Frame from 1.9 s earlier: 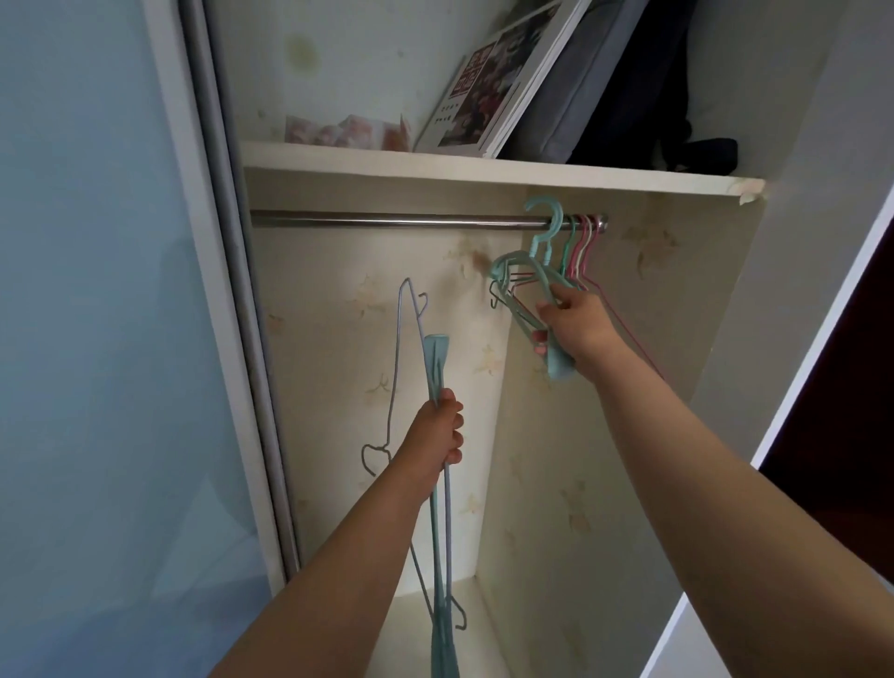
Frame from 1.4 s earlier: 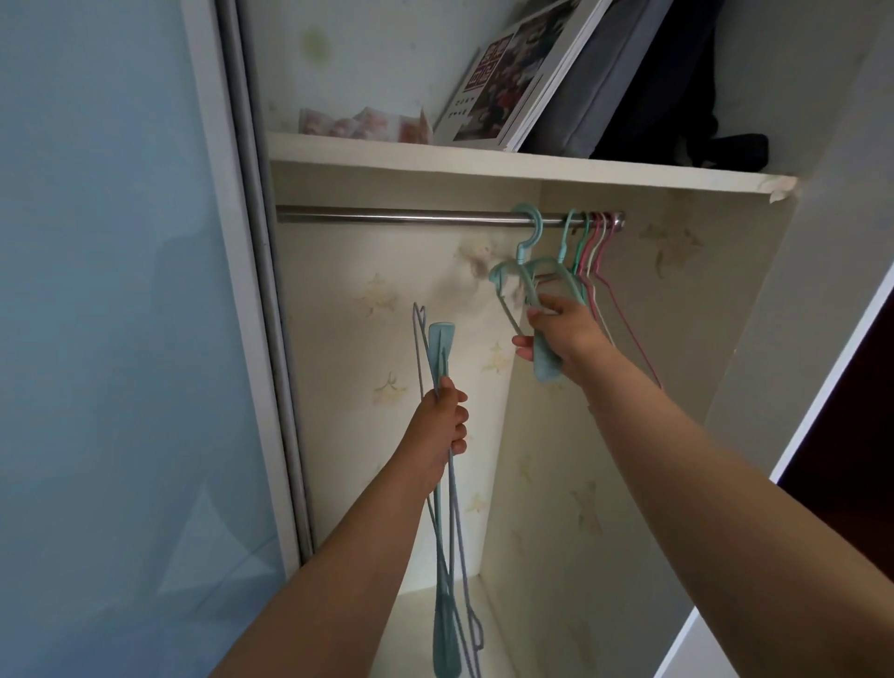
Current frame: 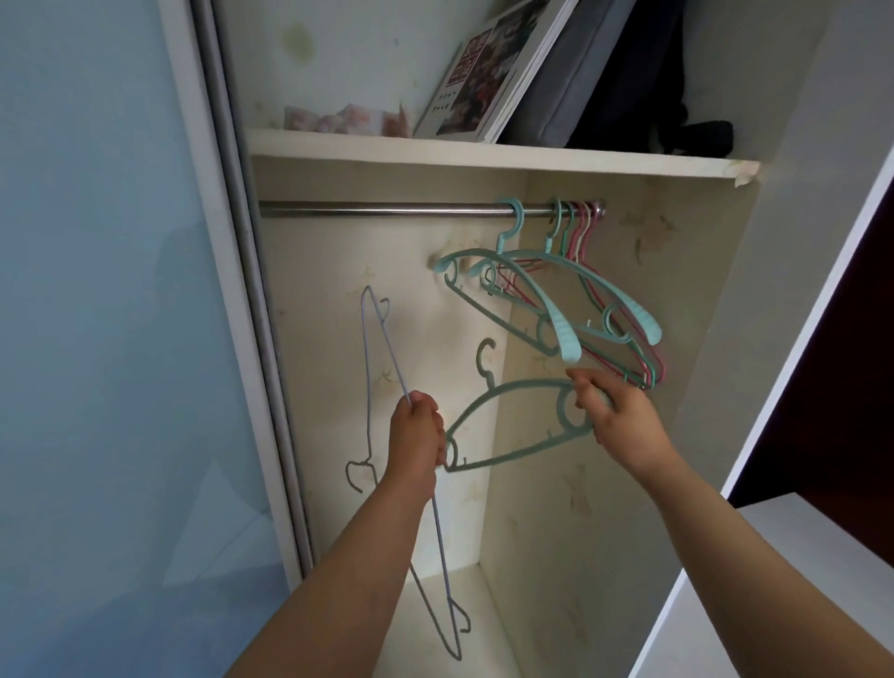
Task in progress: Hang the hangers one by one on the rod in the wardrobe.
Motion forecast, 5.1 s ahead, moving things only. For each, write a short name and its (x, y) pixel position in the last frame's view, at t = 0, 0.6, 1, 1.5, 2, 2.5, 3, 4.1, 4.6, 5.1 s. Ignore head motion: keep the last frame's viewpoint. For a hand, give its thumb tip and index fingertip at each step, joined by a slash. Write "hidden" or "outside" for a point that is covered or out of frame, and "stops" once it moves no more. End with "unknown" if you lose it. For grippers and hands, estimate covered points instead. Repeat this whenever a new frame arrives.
teal plastic hanger: (514, 412) (525, 347) (519, 367) (512, 423) (476, 415) (472, 280) (491, 276) (514, 288) stops
grey wire hanger: (402, 468) (387, 463) (385, 489) (373, 448) (429, 466) (401, 463) (417, 460) (429, 396) (460, 279) (521, 306)
left hand: (418, 398)/(434, 411) (378, 368)/(366, 377) (381, 390)/(393, 410) (391, 343)/(405, 369) (401, 344)/(398, 365) (382, 388)/(402, 368) (406, 378)/(418, 362) (499, 431)/(496, 445) (468, 359)/(459, 330) (468, 374)/(477, 372)
right hand: (580, 379)/(567, 374) (675, 320)/(653, 317) (636, 304)/(618, 305) (586, 374)/(569, 358) (503, 466)/(491, 439) (538, 277)/(533, 264) (596, 274)/(584, 269) (572, 300)/(553, 326) (567, 275)/(549, 294) (593, 332)/(587, 345)

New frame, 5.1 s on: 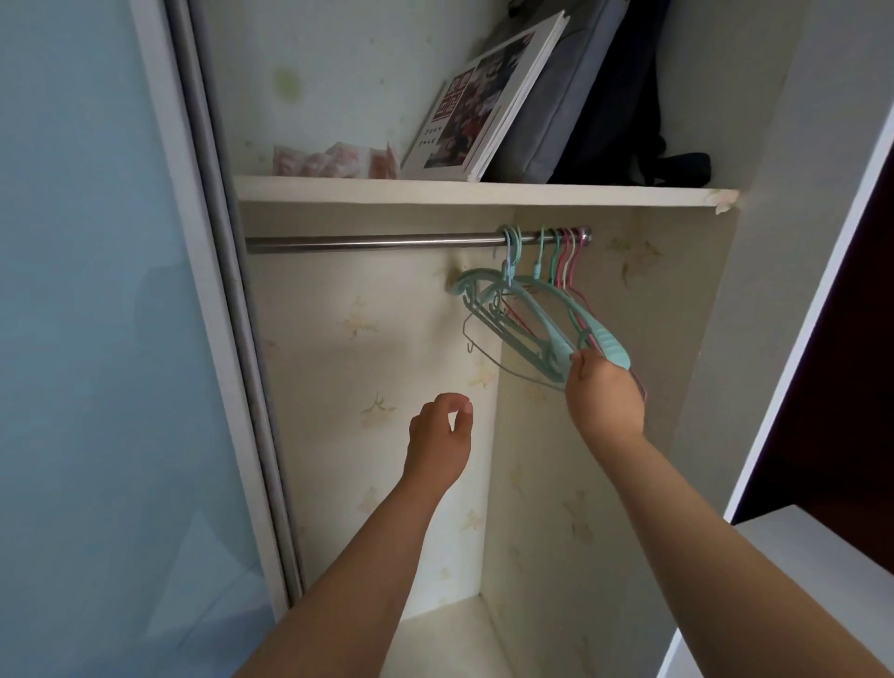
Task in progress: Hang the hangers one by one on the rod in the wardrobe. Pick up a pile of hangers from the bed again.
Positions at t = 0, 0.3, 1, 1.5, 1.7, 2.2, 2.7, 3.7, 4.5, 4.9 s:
grey wire hanger: (514, 335) (541, 333) (601, 365) hidden hidden hidden hidden hidden hidden hidden
left hand: (462, 404)/(472, 402) (477, 416)/(488, 417) outside unknown
right hand: (587, 359)/(581, 371) (617, 359)/(607, 367) outside unknown

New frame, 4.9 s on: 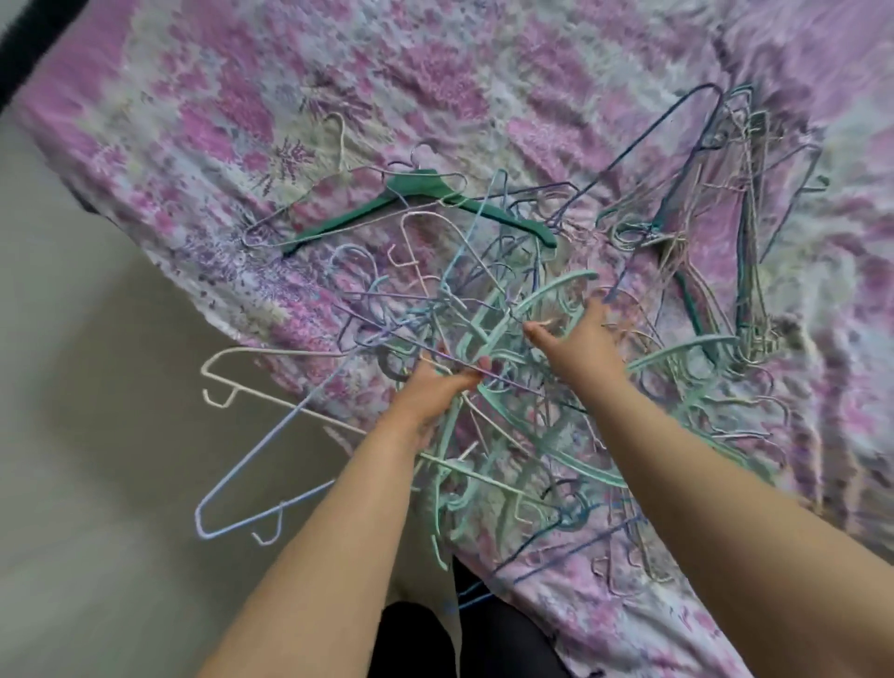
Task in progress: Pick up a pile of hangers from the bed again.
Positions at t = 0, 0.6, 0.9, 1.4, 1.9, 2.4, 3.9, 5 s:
tangled bunch of hangers: (447, 384) (425, 381) (410, 375) (357, 370) (269, 370) (182, 383) outside outside
teal plastic hanger: hidden hidden hidden (536, 402) (627, 346) (560, 364) outside outside
purple wire hanger: hidden (449, 300) (437, 282) (352, 259) (298, 246) (256, 185) outside outside
blue wire hanger: hidden hidden hidden hidden hidden (287, 207) outside outside
left hand: (496, 376)/(463, 356) (483, 346)/(429, 347) (486, 367)/(440, 350) (406, 348)/(364, 348) (234, 273)/(256, 309) (144, 210)/(140, 293) outside outside
right hand: (525, 322)/(594, 299) (512, 368)/(538, 318) (481, 399)/(500, 351) (493, 355)/(525, 307) (622, 294)/(695, 268) (592, 303)/(630, 301) outside/(24, 564) outside

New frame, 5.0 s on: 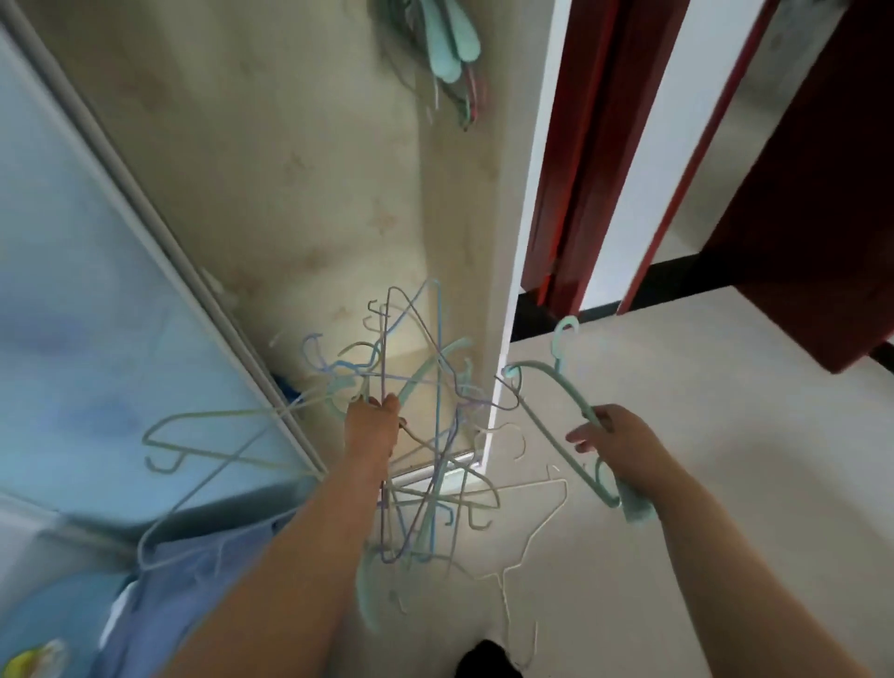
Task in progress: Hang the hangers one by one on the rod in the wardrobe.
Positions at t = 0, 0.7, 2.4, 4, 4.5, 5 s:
tangled bunch of hangers: (384, 447) (331, 308) (296, 216) hidden hidden (340, 252)
teal plastic hanger: (570, 424) (451, 231) (380, 12) (401, 17) stops
purple wire hanger: (419, 398) (375, 273) (310, 190) (395, 38) (395, 44) (395, 49)
white wire hanger: (496, 524) (419, 363) (368, 227) hidden hidden (409, 249)
blue wire hanger: (419, 391) (362, 255) (291, 175) hidden hidden (350, 217)
left hand: (392, 394)/(393, 416) (338, 258)/(344, 273) (281, 178)/(287, 183) unknown
right hand: (579, 433)/(581, 425) (473, 227)/(484, 235) outside (405, 30)/(399, 19) unknown

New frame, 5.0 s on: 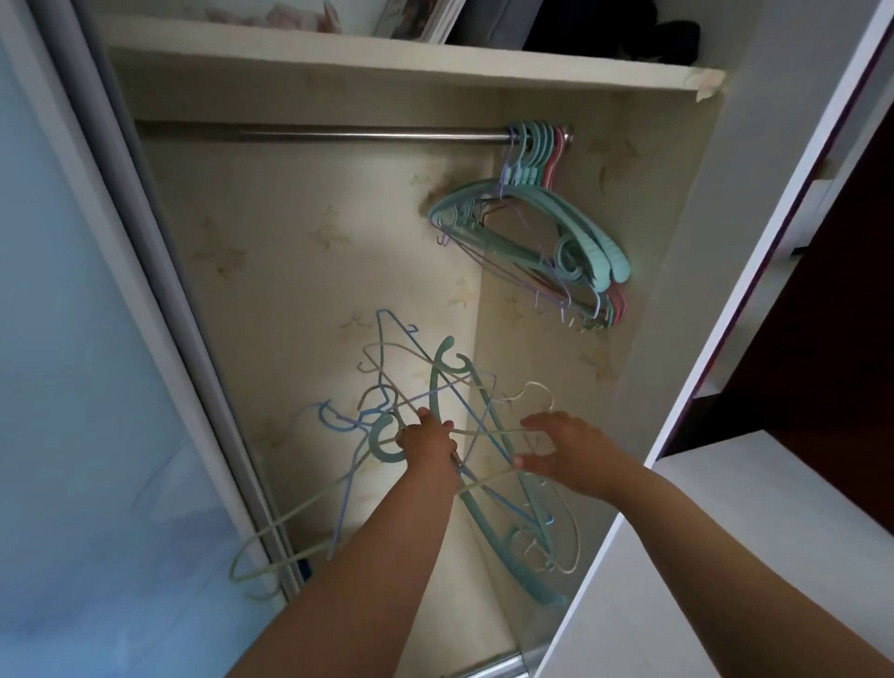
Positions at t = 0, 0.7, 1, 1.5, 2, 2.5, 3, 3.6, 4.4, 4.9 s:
tangled bunch of hangers: (433, 461) (488, 553) (494, 553) (478, 538) (456, 499) (436, 446) (429, 421) (428, 427) (484, 562) (488, 628)
white wire hanger: (524, 468) (565, 549) (569, 559) (592, 528) (610, 507) (510, 353) (509, 258) (478, 251) stops
blue wire hanger: (447, 419) (515, 488) (514, 502) (495, 489) (447, 456) (417, 419) (404, 396) (403, 389) (515, 492) (576, 570)
left hand: (424, 409)/(439, 421) (481, 484)/(489, 510) (463, 489)/(486, 522) (452, 488)/(453, 505) (429, 468)/(435, 476) (403, 418)/(428, 426) (398, 388)/(419, 396) (401, 387)/(413, 391) (473, 494)/(477, 521) (501, 550)/(499, 578)
right hand: (510, 464)/(520, 426) (593, 493)/(614, 512) (616, 477)/(589, 487) (590, 429)/(568, 441) (548, 390)/(549, 406) (534, 257)/(538, 292) (492, 187)/(494, 193) (472, 291)/(475, 282) (637, 443)/(650, 441) (680, 496)/(693, 516)

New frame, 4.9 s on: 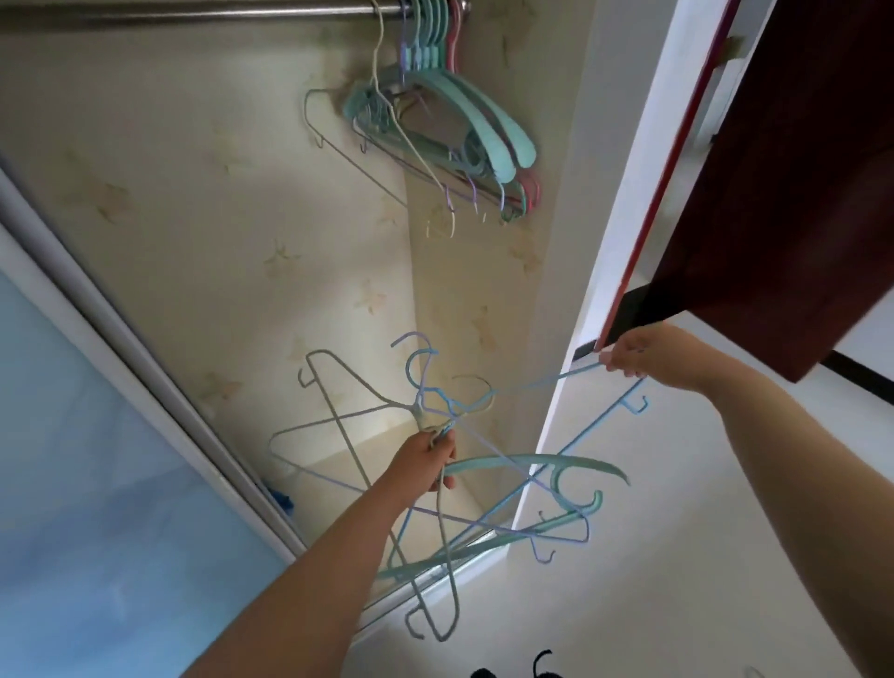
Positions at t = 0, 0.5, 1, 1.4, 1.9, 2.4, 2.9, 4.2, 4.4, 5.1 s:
tangled bunch of hangers: (447, 496) (437, 508) (433, 526) (453, 522) (430, 482) (460, 492) (482, 496) (397, 425) (382, 398) (382, 399)
blue wire hanger: (517, 433) (538, 440) (550, 385) (514, 382) (614, 425) (559, 387) (557, 392) (439, 218) (403, 148) (418, 161)
left hand: (451, 433)/(452, 455) (445, 459)/(465, 452) (451, 436)/(428, 479) (488, 457)/(479, 487) (464, 444)/(480, 424) (478, 428)/(493, 443) (483, 419)/(497, 439) (373, 364)/(390, 380) (362, 344)/(379, 359) (355, 346)/(372, 360)
right hand: (597, 354)/(609, 369) (637, 346)/(647, 365) (654, 299)/(664, 290) (587, 312)/(600, 315) (688, 344)/(699, 351) (612, 333)/(619, 289) (547, 541)/(610, 493) (512, 259)/(503, 306) (455, 146)/(449, 210) (466, 180)/(499, 184)

